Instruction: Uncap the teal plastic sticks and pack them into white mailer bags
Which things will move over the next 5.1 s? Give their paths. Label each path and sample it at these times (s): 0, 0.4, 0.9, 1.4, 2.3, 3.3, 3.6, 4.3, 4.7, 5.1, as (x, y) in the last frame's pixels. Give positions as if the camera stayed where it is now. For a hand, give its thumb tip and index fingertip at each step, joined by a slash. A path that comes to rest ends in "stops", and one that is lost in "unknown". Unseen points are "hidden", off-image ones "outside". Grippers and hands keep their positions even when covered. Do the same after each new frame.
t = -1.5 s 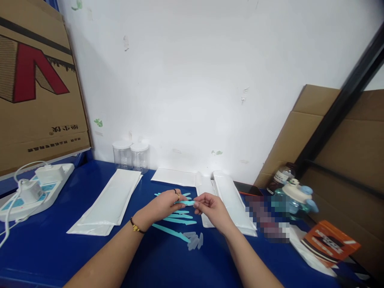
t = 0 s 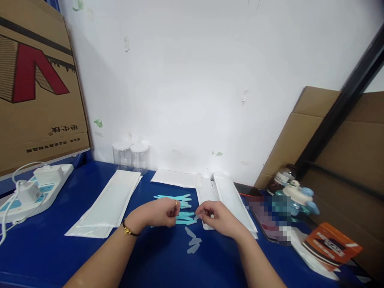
teal plastic stick: (179, 218) (182, 200) (184, 205) (184, 205) (175, 201) hidden hidden hidden hidden hidden
teal plastic stick: hidden hidden hidden hidden (174, 213) (172, 197) (176, 202) (179, 206) (180, 209) (178, 202)
translucent plastic cap: (197, 217) (205, 200) (200, 204) (198, 204) hidden hidden hidden hidden hidden hidden
translucent plastic cap: (190, 233) (190, 233) (190, 233) (190, 233) (187, 229) (196, 204) (196, 201) (194, 203) (190, 208) hidden
left hand: (172, 222)/(176, 220) (185, 197)/(182, 208) (186, 204)/(178, 213) (187, 204)/(178, 213) (177, 205)/(177, 200) (178, 197)/(176, 204) (183, 203)/(182, 212) (179, 210)/(180, 219) (185, 213)/(185, 220) (178, 203)/(182, 200)
right hand: (202, 216)/(197, 217) (206, 200)/(204, 200) (203, 202)/(202, 201) (201, 202)/(200, 202) (191, 232)/(191, 230) (199, 202)/(198, 203) (199, 201)/(197, 200) (198, 205)/(195, 202) (192, 209)/(190, 206) (198, 220)/(195, 221)

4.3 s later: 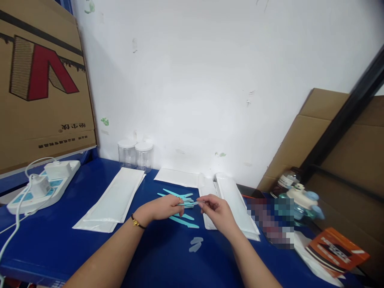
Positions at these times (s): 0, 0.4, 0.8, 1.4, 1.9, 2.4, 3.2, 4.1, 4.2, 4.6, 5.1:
teal plastic stick: (181, 216) (181, 216) (181, 216) (181, 213) (179, 206) (180, 207) (183, 208) hidden hidden hidden hidden
translucent plastic cap: (197, 240) (197, 240) (197, 240) (195, 235) (206, 203) (200, 206) (195, 208) hidden hidden hidden hidden
translucent plastic cap: (195, 247) (195, 247) (195, 247) (195, 247) (195, 247) (195, 247) (195, 247) (193, 238) (197, 225) (199, 217) (197, 217)
left hand: (182, 208)/(183, 217) (188, 211)/(187, 219) (180, 202)/(184, 199) (176, 215)/(178, 213) (177, 207)/(180, 208) (179, 207)/(182, 208) (185, 207)/(186, 211) (179, 225)/(180, 224) (179, 223)/(180, 222) (181, 216)/(180, 217) (180, 216)/(179, 217)
right hand: (201, 204)/(198, 201) (195, 208)/(192, 205) (201, 220)/(197, 220) (201, 239)/(196, 236) (206, 204)/(203, 203) (202, 199)/(202, 206) (197, 202)/(197, 210) (202, 241)/(198, 241) (205, 229)/(201, 230) (204, 218)/(201, 220) (203, 217)/(199, 219)

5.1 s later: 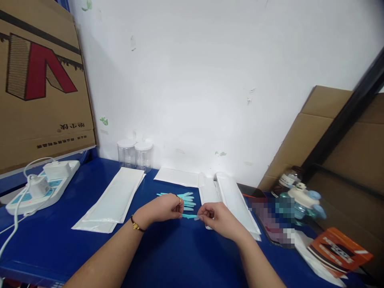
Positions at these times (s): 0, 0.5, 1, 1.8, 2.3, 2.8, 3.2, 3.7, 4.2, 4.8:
bunch of teal plastic sticks: (181, 200) (181, 200) (182, 202) (192, 199) (206, 211) (211, 206) (225, 203) (248, 193) (245, 190) (246, 194)
white bubble mailer bag: (178, 178) (178, 178) (178, 178) (178, 178) (178, 178) (178, 178) (178, 178) (178, 178) (180, 182) (177, 197)
left hand: (180, 216)/(179, 217) (182, 215)/(182, 216) (179, 220)/(179, 189) (180, 203)/(183, 199) (204, 202)/(204, 195) (209, 213)/(208, 207) (182, 190)/(195, 194) (197, 192)/(189, 172) (177, 195)/(181, 176) (183, 208)/(186, 189)
right hand: (203, 217)/(199, 219) (199, 217)/(197, 218) (195, 214)/(192, 215) (211, 194)/(207, 192) (191, 180)/(186, 175) (193, 201)/(190, 197) (214, 185)/(209, 185) (235, 180)/(232, 183) (233, 180)/(231, 183) (236, 183)/(232, 188)

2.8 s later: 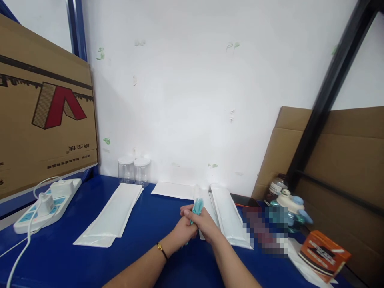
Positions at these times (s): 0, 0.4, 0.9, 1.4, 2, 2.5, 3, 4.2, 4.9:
bunch of teal plastic sticks: (196, 210) (203, 206) (226, 200) (224, 199) (225, 201) (216, 205) (212, 207) (214, 203) (204, 185)
white bubble mailer bag: (175, 190) (175, 190) (174, 191) (177, 195) (173, 209) (170, 219) (169, 229) (176, 248) (179, 237)
left hand: (202, 223)/(202, 217) (177, 202)/(190, 206) (191, 204)/(185, 185) (173, 208)/(177, 190) (178, 220)/(181, 201) (189, 218)/(198, 211) (189, 225)/(195, 218) (195, 216)/(200, 215) (175, 215)/(201, 226)
right hand: (186, 211)/(184, 208) (204, 195)/(200, 195) (223, 190)/(221, 193) (222, 190)/(220, 192) (224, 192)/(222, 197) (215, 197)/(214, 202) (211, 199)/(210, 206) (210, 198)/(209, 200) (199, 180)/(198, 186)

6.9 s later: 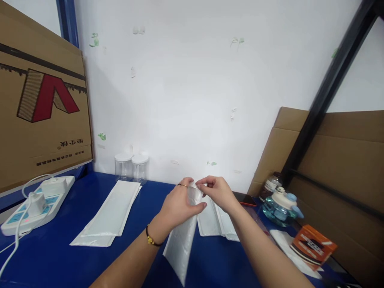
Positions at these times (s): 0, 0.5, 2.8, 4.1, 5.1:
white bubble mailer bag: (183, 230) (200, 209) (208, 203) stops
white bubble mailer bag: (111, 211) (111, 211) (115, 209) (112, 210) (178, 225)
white bubble mailer bag: (227, 216) (227, 211) (221, 205) (226, 205) (227, 206)
left hand: (198, 201)/(194, 183) (192, 185)/(191, 181) (137, 207)/(123, 187) (134, 203)/(118, 190) (182, 205)/(195, 217)
right hand: (198, 186)/(196, 186) (236, 200)/(235, 196) (223, 208)/(228, 199) (202, 227)/(201, 206) (209, 197)/(206, 195)

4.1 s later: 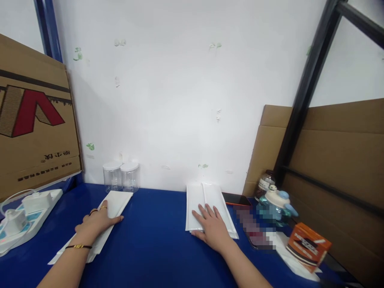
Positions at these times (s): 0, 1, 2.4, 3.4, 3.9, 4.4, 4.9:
white bubble mailer bag: (98, 222) (162, 235) (152, 206) (127, 181) (142, 184) (163, 196) (161, 198)
bunch of teal plastic sticks: hidden hidden (177, 228) (155, 233) (152, 235) (165, 236) (167, 239)
left hand: (122, 213)/(106, 201) (167, 213)/(182, 224) (151, 198)/(153, 194) (133, 175)/(136, 172) (135, 178)/(139, 177) (152, 196)/(147, 190) (159, 255)/(166, 224)
right hand: (192, 235)/(192, 212) (197, 201)/(195, 199) (175, 233)/(176, 219) (170, 240)/(167, 233) (170, 240)/(167, 231) (199, 235)/(198, 228) (191, 251)/(184, 242)

